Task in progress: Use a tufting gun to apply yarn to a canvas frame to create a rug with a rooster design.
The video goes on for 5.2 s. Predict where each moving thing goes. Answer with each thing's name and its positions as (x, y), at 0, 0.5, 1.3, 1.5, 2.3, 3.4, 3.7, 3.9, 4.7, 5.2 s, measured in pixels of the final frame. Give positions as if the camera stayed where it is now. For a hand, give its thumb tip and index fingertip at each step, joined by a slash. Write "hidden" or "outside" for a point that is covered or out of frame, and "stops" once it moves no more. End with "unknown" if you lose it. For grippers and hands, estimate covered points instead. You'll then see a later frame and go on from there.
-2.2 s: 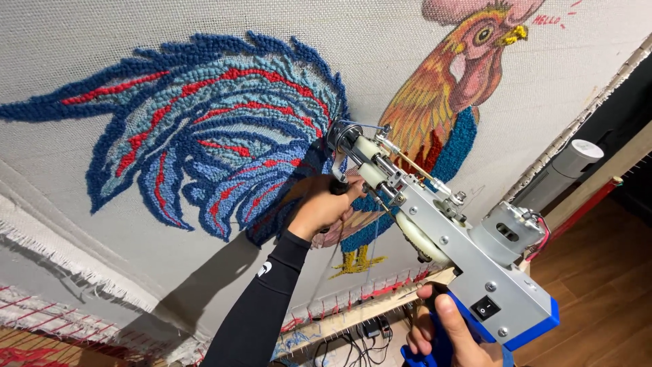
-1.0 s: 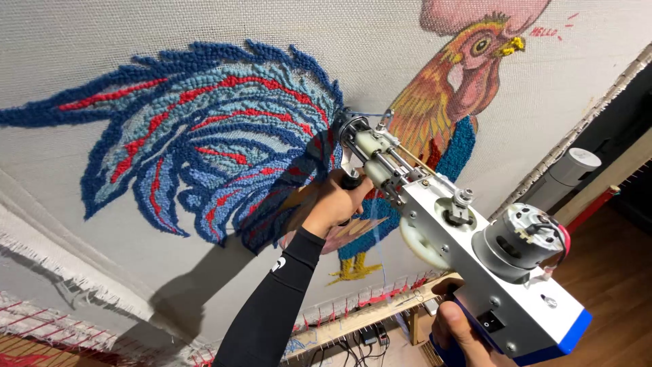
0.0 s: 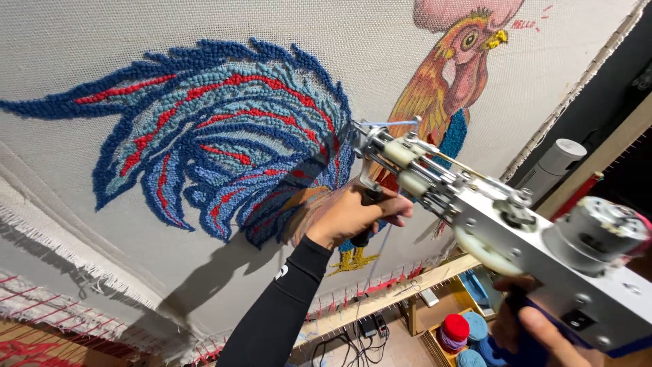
silver and blue tufting gun: (504, 232) (513, 243) (489, 242) (488, 240) (440, 219) (494, 236) (520, 248) (524, 251) (457, 262) (444, 286)
light blue yarn strand: (379, 255) (400, 261) (379, 263) (379, 263) (368, 227) (396, 249) (404, 257) (411, 262) hidden hidden
left hand: (400, 202)/(405, 206) (405, 212)/(412, 212) (394, 216)/(396, 223) (393, 215)/(395, 221) (368, 181)/(366, 185) (400, 200)/(402, 204) (418, 209)/(418, 213) (420, 211)/(419, 212) (370, 244)/(366, 239) (367, 285)/(365, 295)
right hand: (527, 314)/(507, 286) (540, 325)/(508, 299) (522, 315)/(493, 294) (520, 313)/(493, 293) (434, 278)/(436, 269) (522, 316)/(492, 286) (549, 325)/(508, 295) (554, 328)/(512, 296) (505, 321)/(492, 299) (495, 333)/(482, 319)

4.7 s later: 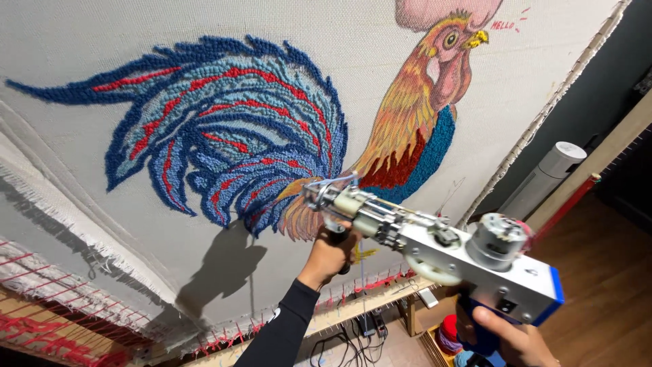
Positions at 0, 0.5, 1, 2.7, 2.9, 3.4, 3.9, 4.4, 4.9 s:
silver and blue tufting gun: (440, 255) (426, 277) (487, 309) (216, 279) (215, 286) (262, 292) (383, 267) (504, 255) (520, 243)
light blue yarn strand: hidden hidden outside hidden (387, 60) (384, 311) (297, 357) (355, 320) (400, 291)
left hand: (357, 235)/(354, 230) (351, 273)/(350, 284) (397, 309)/(398, 321) (151, 311)/(154, 324) (146, 311)/(149, 325) (185, 299)/(183, 303) (286, 263)/(286, 267) (403, 246)/(394, 224) (415, 229)/(417, 227)
right hand: (482, 313)/(473, 292) (472, 324)/(462, 312) outside/(530, 359) unknown

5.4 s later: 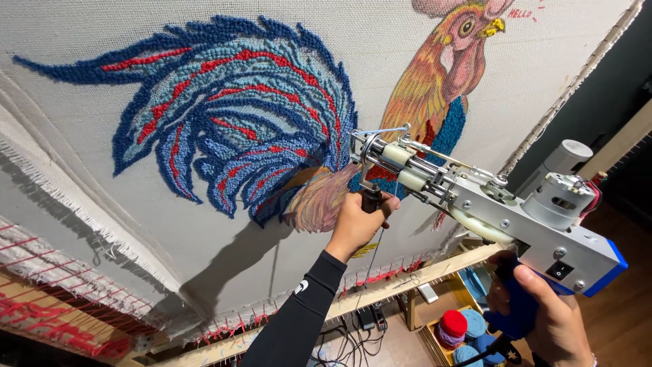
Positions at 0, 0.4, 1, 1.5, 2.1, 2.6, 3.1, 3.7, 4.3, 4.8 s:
silver and blue tufting gun: (489, 212) (477, 218) (473, 221) (469, 218) (411, 212) (426, 218) (432, 211) (436, 211) (439, 215) (444, 214)
light blue yarn strand: (372, 260) (357, 263) (357, 264) (355, 261) (335, 263) (323, 236) (333, 233) (346, 229) (373, 207) hidden
left hand: (396, 201)/(395, 205) (385, 208)/(383, 211) (382, 214)/(379, 220) (381, 217)/(371, 218) (359, 186)/(352, 181) (349, 179)/(343, 179) (353, 172)/(346, 173) (355, 171)/(351, 171) (364, 167)/(359, 171) (366, 165)/(362, 173)
right hand: (521, 270)/(497, 263) (507, 275)/(488, 269) (504, 280)/(487, 268) (499, 280)/(479, 272) (414, 285)/(425, 270) (421, 266)/(403, 262) (428, 258)/(410, 258) (432, 260)/(408, 259) (432, 264)/(417, 263) (438, 266)/(425, 267)

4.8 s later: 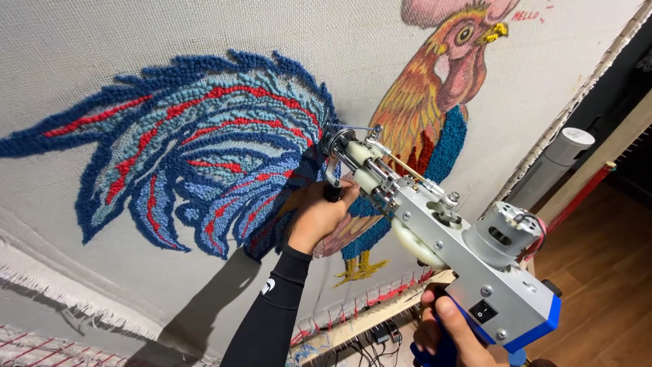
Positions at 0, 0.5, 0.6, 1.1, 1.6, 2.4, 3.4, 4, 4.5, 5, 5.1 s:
silver and blue tufting gun: (445, 240) (451, 240) (457, 245) (514, 267) (550, 262) (552, 252) (523, 256) (515, 253) (510, 250) stops
light blue yarn strand: hidden hidden hidden (372, 289) (423, 252) (425, 249) (384, 290) (378, 290) stops
left hand: (356, 188)/(352, 196) (361, 189)/(361, 189) (364, 193)/(366, 192) (407, 219)/(406, 222) (374, 167)/(354, 153) (358, 155)/(351, 151) (416, 229)/(408, 207) (400, 218)/(404, 220) (397, 222)/(401, 222) (396, 223)/(397, 225) (398, 223)/(397, 227)
right hand: (444, 301)/(429, 299) (450, 304)/(432, 299) (455, 312)/(433, 299) (549, 360)/(500, 326) (598, 360)/(532, 315) (602, 343)/(536, 310) (572, 341)/(512, 308) (564, 335)/(509, 307) (561, 332)/(505, 309) (562, 329)/(504, 309) (563, 332)/(508, 305)

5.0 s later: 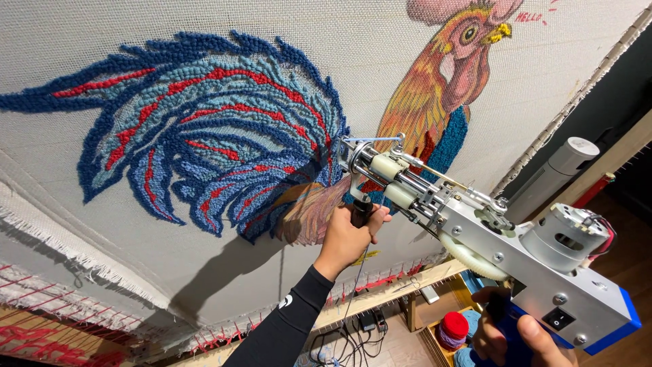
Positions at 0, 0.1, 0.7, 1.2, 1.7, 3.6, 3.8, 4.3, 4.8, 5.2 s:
silver and blue tufting gun: (486, 240) (487, 240) (482, 238) (488, 242) (483, 238) (438, 212) (440, 212) (442, 208) (448, 204) (489, 216)
light blue yarn strand: (361, 270) (359, 270) (358, 270) (358, 270) (356, 270) hidden hidden hidden hidden (359, 241)
left hand: (383, 211)/(385, 214) (385, 211)/(384, 215) (383, 207)/(382, 212) (385, 210)/(384, 214) (384, 206)/(383, 211) (363, 168)/(359, 186) (365, 164)/(358, 182) (366, 157)/(362, 174) (369, 150)/(364, 166) (390, 176)/(395, 182)
right hand: (529, 318)/(480, 299) (530, 320)/(484, 296) (524, 315)/(477, 296) (531, 323)/(480, 300) (525, 316)/(476, 297) (495, 269)/(468, 251) (464, 280)/(466, 252) unknown

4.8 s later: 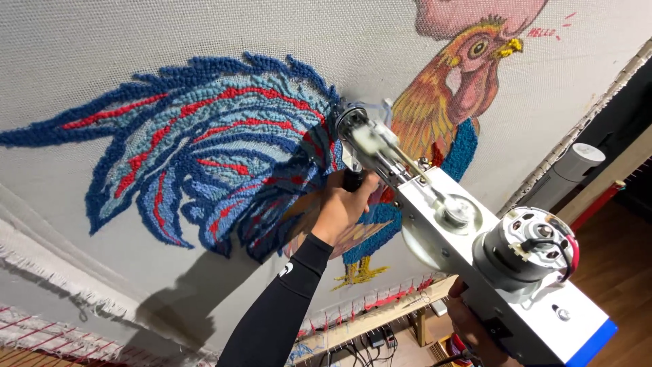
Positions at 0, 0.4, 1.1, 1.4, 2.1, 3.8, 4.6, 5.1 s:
silver and blue tufting gun: (457, 230) (503, 247) (548, 282) (523, 279) (505, 271) (451, 242) (451, 237) (445, 236)
light blue yarn strand: hidden (365, 272) (386, 292) (376, 305) (368, 304) (360, 276) (374, 260) (386, 249)
left hand: (374, 176)/(369, 192) (397, 206)/(402, 211) (416, 240)/(420, 238) (406, 253)/(401, 258) (400, 254)/(395, 257) (374, 191)/(374, 199) (379, 180)/(377, 193) (377, 177)/(375, 196)
right hand: (460, 360)/(467, 331) (534, 336)/(536, 300) outside/(531, 318) outside/(516, 319) (556, 364)/(508, 319) unknown

